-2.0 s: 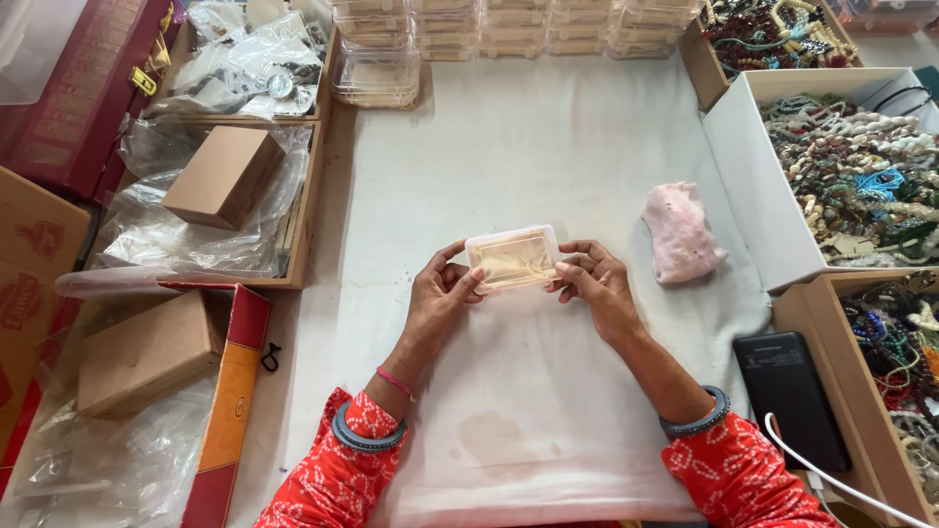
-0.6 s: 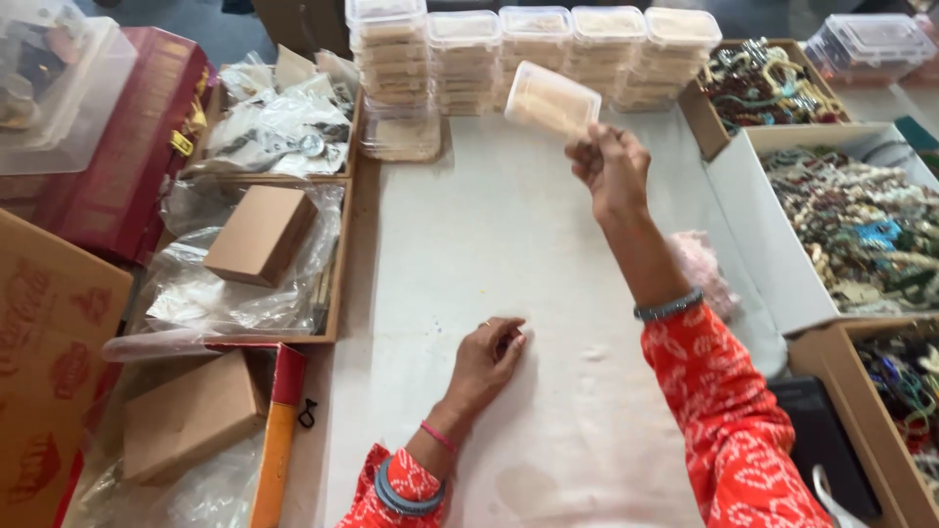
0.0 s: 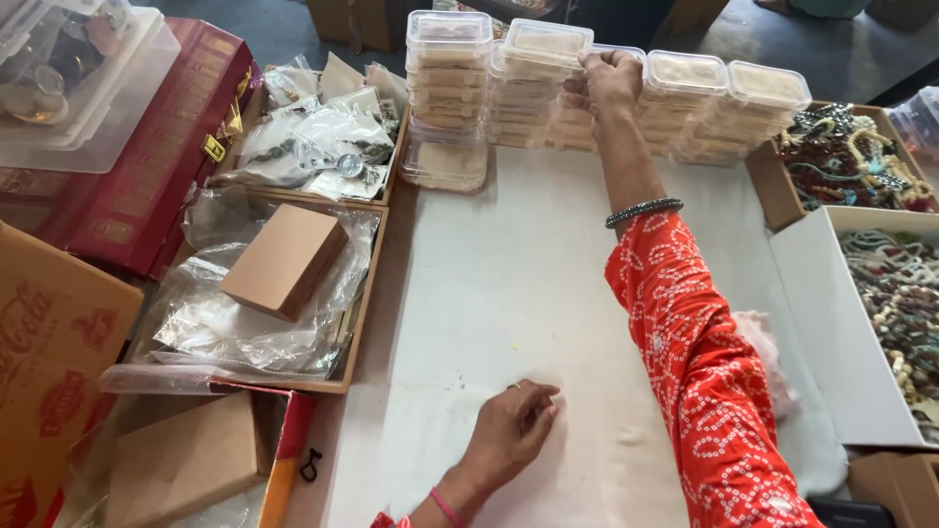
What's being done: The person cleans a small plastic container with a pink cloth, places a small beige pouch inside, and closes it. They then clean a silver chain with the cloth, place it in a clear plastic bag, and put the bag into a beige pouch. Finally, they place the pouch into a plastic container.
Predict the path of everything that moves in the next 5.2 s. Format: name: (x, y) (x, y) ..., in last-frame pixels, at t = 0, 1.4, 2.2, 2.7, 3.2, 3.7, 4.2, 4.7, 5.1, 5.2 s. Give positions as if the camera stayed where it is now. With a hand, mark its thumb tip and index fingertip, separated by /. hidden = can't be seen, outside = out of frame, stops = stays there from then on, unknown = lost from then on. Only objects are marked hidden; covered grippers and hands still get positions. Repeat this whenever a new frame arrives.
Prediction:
pink cloth: (763, 359) (763, 359) (763, 359) (763, 359) (763, 359) (763, 359) (763, 359) (728, 325) (733, 322) (727, 316)
silver-grey chain: hidden hidden hidden outside outside outside outside (568, 376) (582, 365) (583, 362)
left hand: (552, 408)/(556, 394) (570, 436)/(574, 420) (561, 427)/(566, 415) (561, 430)/(565, 417) (557, 430)/(561, 419) (555, 429)/(562, 416) (557, 422)/(564, 410) (496, 367)/(496, 347) (566, 421)/(552, 363) (568, 420)/(558, 360)
right hand: (584, 52)/(584, 59) (629, 487)/(622, 463) outside outside outside outside outside (704, 345)/(740, 314) (738, 344)/(746, 314) (736, 339)/(746, 313)

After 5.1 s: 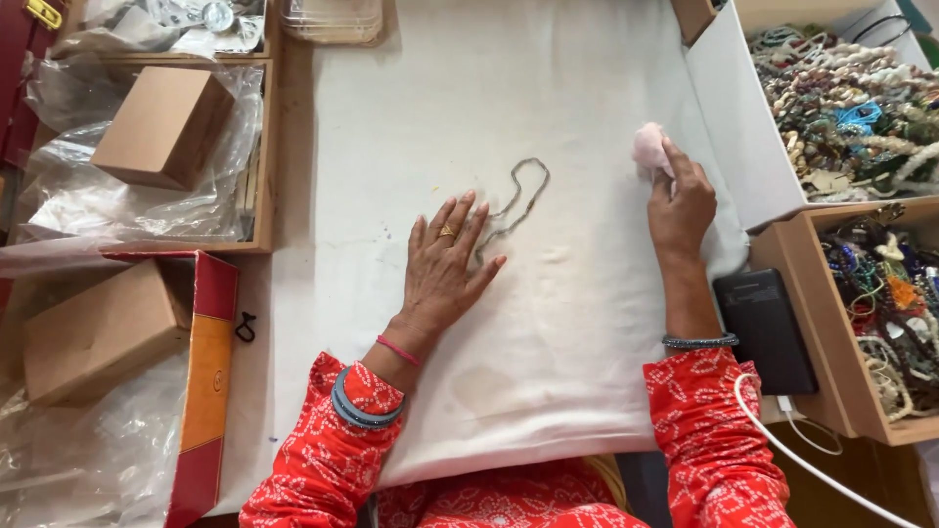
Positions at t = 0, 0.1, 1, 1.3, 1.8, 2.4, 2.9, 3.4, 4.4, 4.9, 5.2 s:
pink cloth: (650, 148) (644, 142) (493, 242) (600, 170) (576, 183) (561, 179) (514, 238) (603, 176) (605, 171) (623, 155) (509, 236)
silver-grey chain: (511, 205) (511, 203) (550, 201) (519, 229) (510, 228) (510, 228) (478, 237) (539, 206) (574, 153) (556, 188) (555, 182)
left hand: (500, 259)/(482, 208) (503, 259)/(487, 204) (460, 256)/(465, 253) (452, 254)/(457, 260) (452, 252)/(439, 202) (451, 251)/(441, 198) (437, 249)/(439, 200) (513, 217)/(504, 192) (522, 209)/(534, 187) (532, 298)/(529, 245) (497, 268)/(488, 260)
right hand: (656, 171)/(661, 139) (652, 165)/(660, 136) (529, 248)/(493, 246) (629, 192)/(607, 173) (601, 201)/(582, 180) (588, 199)/(569, 178) (551, 240)/(521, 235) (590, 204)/(607, 170) (598, 192)/(607, 165) (620, 166)/(633, 142) (531, 249)/(512, 238)

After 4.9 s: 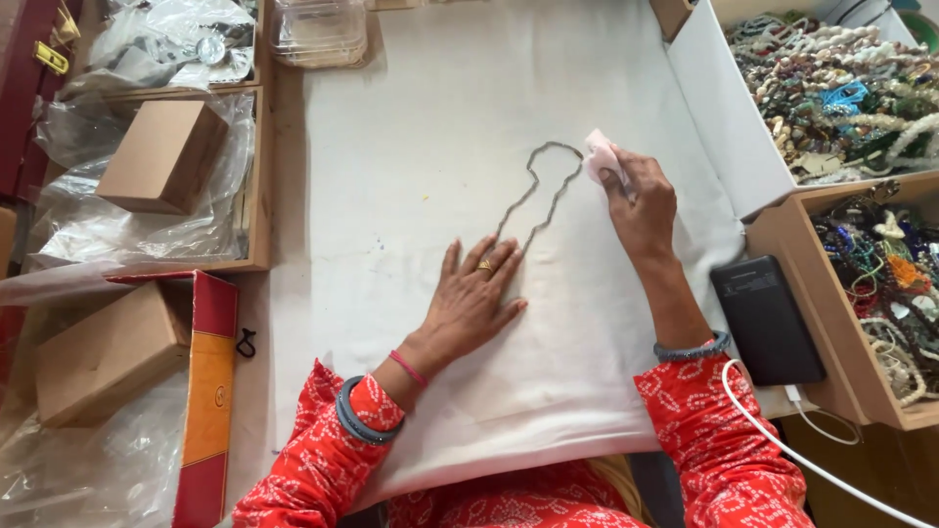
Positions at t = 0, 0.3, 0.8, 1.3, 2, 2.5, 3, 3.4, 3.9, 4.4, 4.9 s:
pink cloth: (603, 158) (497, 242) (489, 238) (500, 246) (538, 221) (524, 227) (600, 171) (599, 172) (599, 174) (538, 193) (575, 178)
silver-grey chain: (540, 194) (539, 188) (549, 198) (567, 199) (499, 252) (494, 255) (549, 221) (558, 221) (577, 172) (515, 241) (523, 232)
left hand: (523, 301)/(517, 250) (487, 274)/(479, 267) (491, 288)/(485, 284) (483, 282)/(465, 282) (481, 280)/(461, 284) (481, 279)/(460, 287) (518, 242)/(502, 231) (520, 225)/(527, 208) (539, 197)/(551, 184) (490, 302)/(489, 279) (482, 293)/(484, 286)
right hand: (603, 170)/(613, 145) (519, 254)/(500, 244) (528, 231)/(503, 218) (532, 255)/(506, 244) (562, 231)/(543, 219) (554, 239)/(531, 229) (591, 193)/(600, 172) (592, 188)/(600, 172) (590, 186)/(601, 171) (540, 219)/(542, 200) (576, 196)/(576, 175)

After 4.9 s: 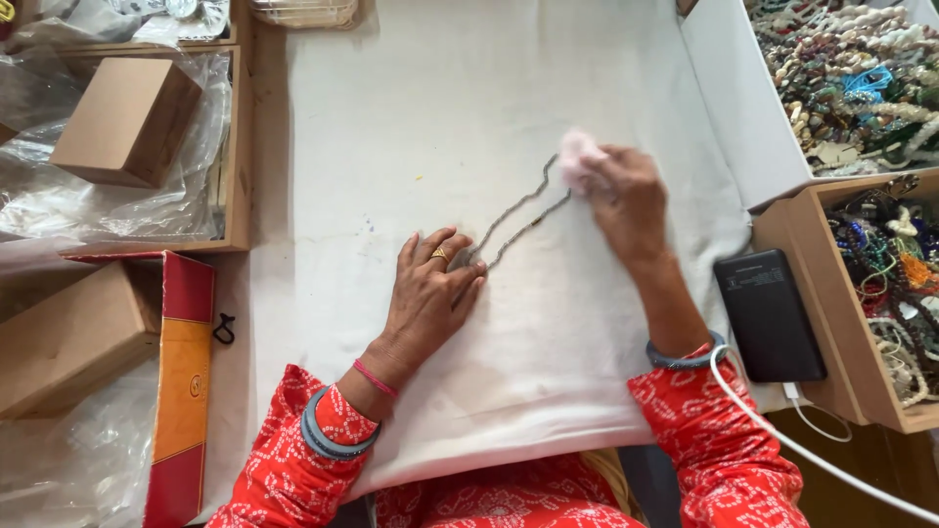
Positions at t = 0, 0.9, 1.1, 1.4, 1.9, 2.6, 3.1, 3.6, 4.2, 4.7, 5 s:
pink cloth: (581, 160) (536, 194) (588, 164) (504, 228) (485, 237) (608, 154) (606, 155) (619, 145) (593, 162) (595, 167) (486, 252)
silver-grey chain: (524, 216) (510, 240) (527, 224) (496, 261) (564, 196) (548, 210) (561, 154) (530, 201) (523, 215) (530, 233) (567, 200)
left hand: (478, 280)/(480, 272) (477, 282)/(479, 273) (477, 279)/(479, 272) (478, 280)/(478, 274) (475, 280)/(472, 277) (542, 220)/(529, 209) (586, 72)/(576, 71) (480, 283)/(482, 257) (486, 297)/(481, 295) (479, 295)/(469, 294) (461, 282)/(456, 275)
right hand: (581, 180)/(582, 156) (554, 207)/(539, 190) (594, 181)/(584, 162) (523, 251)/(498, 236) (508, 254)/(488, 240) (620, 174)/(606, 153) (618, 175)/(604, 154) (622, 160)/(621, 137) (610, 180)/(598, 162) (608, 186)/(593, 168) (518, 261)/(487, 253)

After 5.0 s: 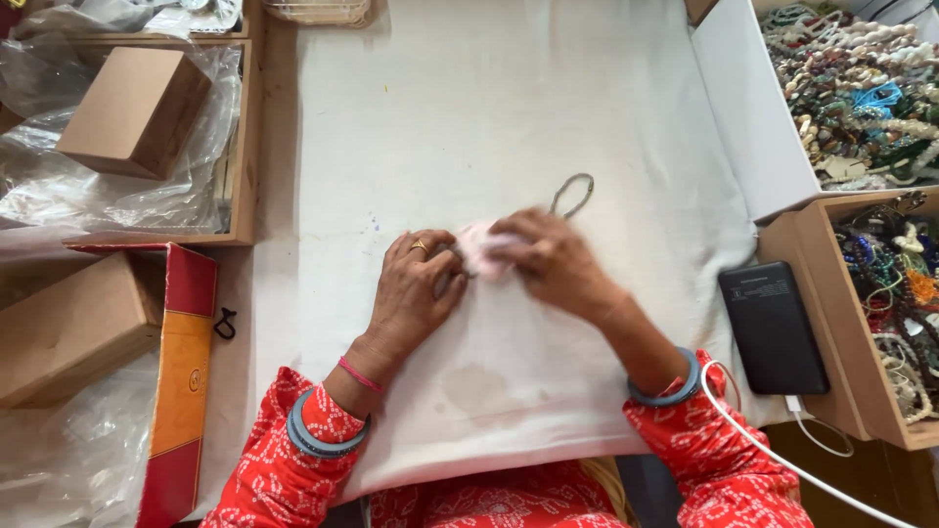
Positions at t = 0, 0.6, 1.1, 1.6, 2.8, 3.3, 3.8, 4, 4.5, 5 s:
pink cloth: (486, 249) (514, 223) (502, 237) (610, 165) (616, 159) (573, 179) (520, 207) (597, 165) (604, 171) (595, 173)
silver-grey chain: (568, 199) (485, 256) (472, 258) (541, 227) (524, 208) (512, 219) (499, 239) (530, 223) (529, 221) (540, 197)
left hand: (461, 279)/(456, 272) (464, 280)/(450, 277) (463, 279)/(443, 281) (507, 244)/(488, 234) (475, 275)/(477, 250) (477, 278)/(473, 273) (479, 280)/(473, 276) (479, 283)/(468, 284) (459, 259)/(454, 248) (481, 274)/(482, 252)
right hand: (518, 260)/(488, 251) (538, 235)/(518, 224) (532, 245)/(503, 238) (629, 181)/(609, 164) (629, 177)/(620, 153) (585, 196)/(576, 171) (548, 216)/(521, 201) (609, 189)/(594, 165) (617, 189)/(604, 168) (606, 193)/(590, 172)

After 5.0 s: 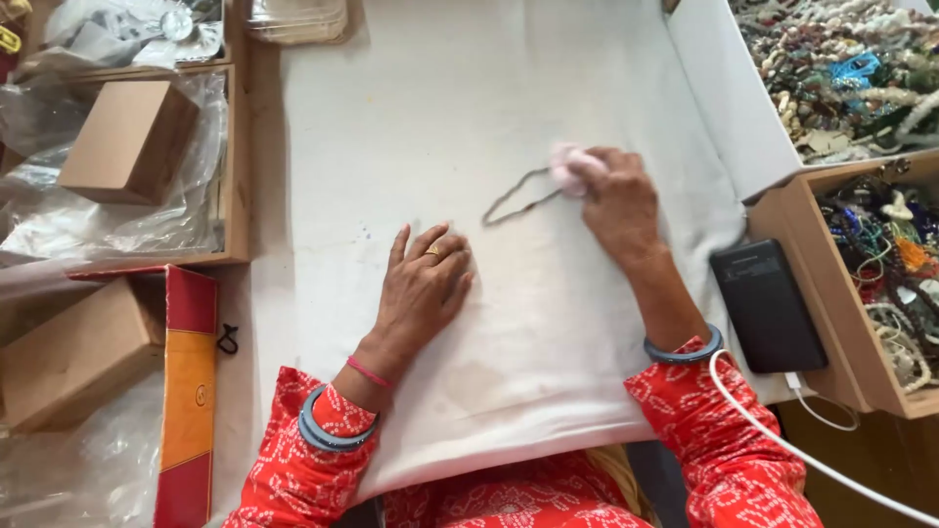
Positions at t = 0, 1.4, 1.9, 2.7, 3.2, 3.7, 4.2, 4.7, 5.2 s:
pink cloth: (574, 169) (541, 173) (581, 158) (566, 185) (610, 154) (607, 155) (607, 155) (578, 178) (503, 206)
silver-grey chain: (521, 197) (507, 241) (521, 226) (504, 228) (549, 208) (578, 101) (529, 200) (508, 215) (489, 241)
left hand: (466, 276)/(466, 255) (473, 288)/(472, 284) (468, 283)/(466, 279) (459, 256)/(443, 260) (541, 193)/(535, 177) (560, 98)/(563, 84) (501, 288)/(496, 238) (469, 268)/(459, 267) (467, 274)/(459, 272)
right hand: (586, 187)/(568, 168) (549, 193)/(539, 175) (603, 174)/(586, 154) (592, 190)/(570, 181) (627, 168)/(614, 149) (624, 173)/(612, 152) (624, 170)/(612, 148) (589, 201)/(574, 186) (530, 213)/(502, 198)

